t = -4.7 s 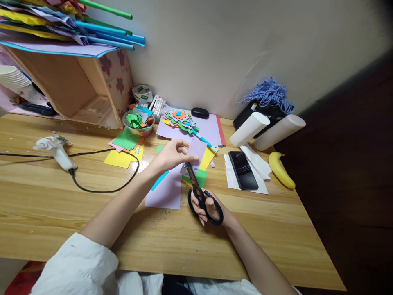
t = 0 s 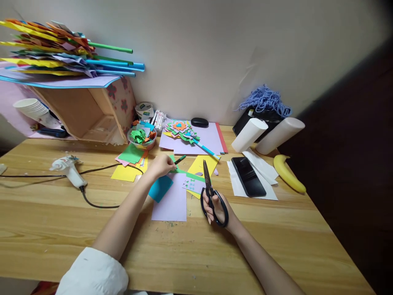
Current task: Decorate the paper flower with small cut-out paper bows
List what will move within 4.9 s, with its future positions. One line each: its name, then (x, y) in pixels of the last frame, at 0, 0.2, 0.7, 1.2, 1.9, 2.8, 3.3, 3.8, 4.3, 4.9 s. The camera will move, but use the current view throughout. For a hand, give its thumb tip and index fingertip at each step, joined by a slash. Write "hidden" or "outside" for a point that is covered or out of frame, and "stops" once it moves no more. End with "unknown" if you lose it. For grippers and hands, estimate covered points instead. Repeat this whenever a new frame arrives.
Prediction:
small purple paper with bow outlines: (194, 184) (194, 184) (198, 187) (196, 164) (204, 160) stops
left hand: (175, 167)/(174, 170) (175, 165)/(176, 166) (191, 191)/(192, 183) (195, 163)/(190, 168) (203, 164)/(196, 169) (203, 165)/(196, 169) (202, 164)/(196, 168) (200, 163)/(196, 166) (200, 163)/(194, 167) (203, 166)/(196, 167)
right hand: (214, 197)/(206, 202) (216, 196)/(207, 201) (218, 193)/(208, 199) (222, 195)/(202, 203) (222, 197)/(202, 205) (222, 197)/(204, 204) (217, 200)/(204, 204) (214, 201)/(203, 205) (222, 203)/(202, 206) (219, 200)/(204, 204)

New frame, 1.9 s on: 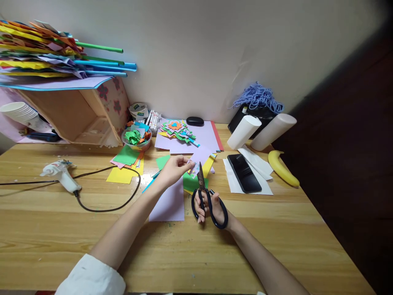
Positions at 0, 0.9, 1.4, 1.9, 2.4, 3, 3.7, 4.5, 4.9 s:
left hand: (198, 164)/(192, 169) (198, 164)/(192, 169) (197, 163)/(192, 167) (196, 162)/(191, 166) (195, 162)/(190, 167) (199, 165)/(191, 166) (200, 171)/(193, 174) (203, 173)/(200, 173) (201, 172)/(198, 176)
right hand: (218, 195)/(199, 204) (218, 195)/(200, 203) (213, 199)/(201, 203) (210, 200)/(200, 204) (218, 201)/(199, 205) (215, 198)/(201, 203) (218, 199)/(201, 202) (218, 197)/(202, 201) (214, 196)/(203, 201)

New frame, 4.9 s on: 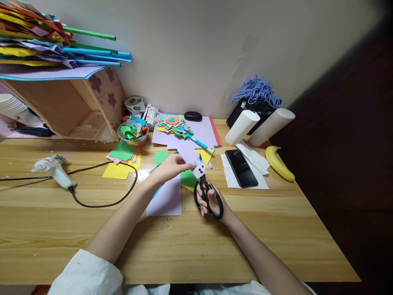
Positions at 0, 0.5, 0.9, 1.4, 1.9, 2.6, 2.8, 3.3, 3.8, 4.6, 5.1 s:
black scissors: (204, 187) (203, 187) (200, 189) (202, 188) (202, 189) (200, 190) (200, 190) (199, 190) (198, 191) (203, 188) (199, 189)
small purple paper with bow outlines: (191, 157) (195, 152) (197, 152) (201, 153) (201, 154) (201, 159) (201, 159) (201, 160) (199, 166) (197, 160) (195, 162)
left hand: (198, 167)/(195, 171) (192, 156)/(186, 164) (194, 156)/(188, 161) (197, 160)/(191, 161) (195, 159)/(189, 161) (193, 158)/(188, 158) (193, 158)/(187, 158) (193, 158)/(188, 156) (194, 158)/(188, 154) (191, 154)/(185, 163) (192, 160)/(188, 164)
right hand: (211, 191)/(199, 196) (208, 194)/(199, 197) (211, 197)/(197, 199) (213, 195)/(197, 199) (210, 195)/(198, 198) (207, 198)/(198, 199) (207, 197)/(198, 199) (205, 197)/(198, 199) (203, 199)/(197, 203) (213, 192)/(199, 198) (213, 195)/(197, 201)

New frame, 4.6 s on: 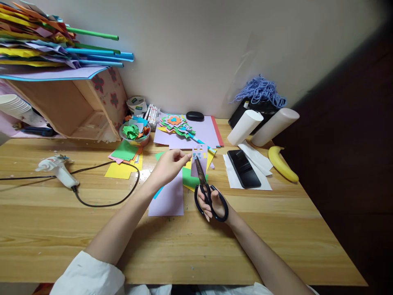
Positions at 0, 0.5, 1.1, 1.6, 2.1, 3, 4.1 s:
small purple paper with bow outlines: (200, 161) (198, 163) (199, 165) (198, 166) (196, 168) (202, 162) (196, 166)
left hand: (194, 155)/(187, 164) (194, 160)/(191, 165) (194, 163)/(191, 168) (194, 162)/(188, 166) (193, 157)/(189, 161) stops
right hand: (216, 192)/(202, 199) (216, 196)/(199, 201) (214, 197)/(199, 201) (212, 198)/(200, 203) (212, 200)/(200, 204) (218, 198)/(201, 202) (212, 200)/(201, 203)

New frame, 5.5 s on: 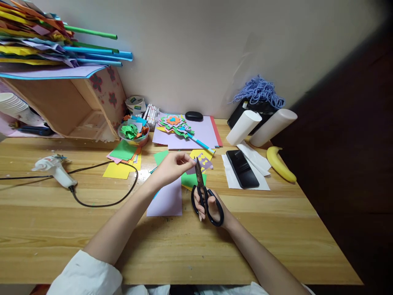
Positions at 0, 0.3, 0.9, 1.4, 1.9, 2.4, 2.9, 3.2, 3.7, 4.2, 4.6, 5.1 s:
small purple paper with bow outlines: (199, 164) (199, 163) (195, 165) (189, 156) (194, 165) (198, 167) (196, 167) (192, 161) (192, 162) (190, 159) (190, 163) (186, 177)
left hand: (198, 163)/(194, 167) (198, 163)/(194, 167) (195, 160)/(193, 165) (194, 159)/(191, 165) (194, 160)/(192, 164) (197, 164)/(192, 167) (196, 163)/(193, 167) (194, 161)/(191, 165) (193, 164)/(191, 167) (194, 161)/(191, 167) (194, 161)/(191, 165) (170, 159)/(167, 161)

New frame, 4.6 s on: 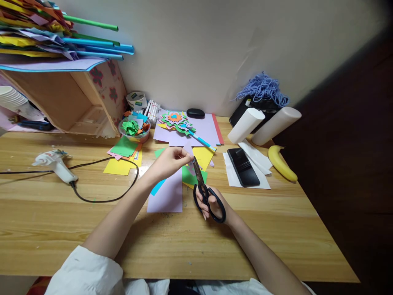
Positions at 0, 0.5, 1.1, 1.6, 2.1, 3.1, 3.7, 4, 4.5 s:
black scissors: (203, 188) (207, 184) (212, 181) (207, 179) (203, 181) (207, 182) stops
small purple paper with bow outlines: (191, 161) (187, 174) (189, 175) (192, 164) (194, 152) (197, 158) stops
left hand: (195, 158)/(192, 162) (171, 156)/(167, 158) (186, 170)/(185, 160) (192, 162)/(189, 164) (195, 152)/(190, 150) (200, 160)/(192, 153) stops
right hand: (211, 198)/(200, 199) (215, 190)/(203, 194) (221, 182)/(206, 189) (227, 185)/(202, 193) (219, 185)/(197, 194) (223, 185)/(202, 192) (220, 188)/(202, 193) stops

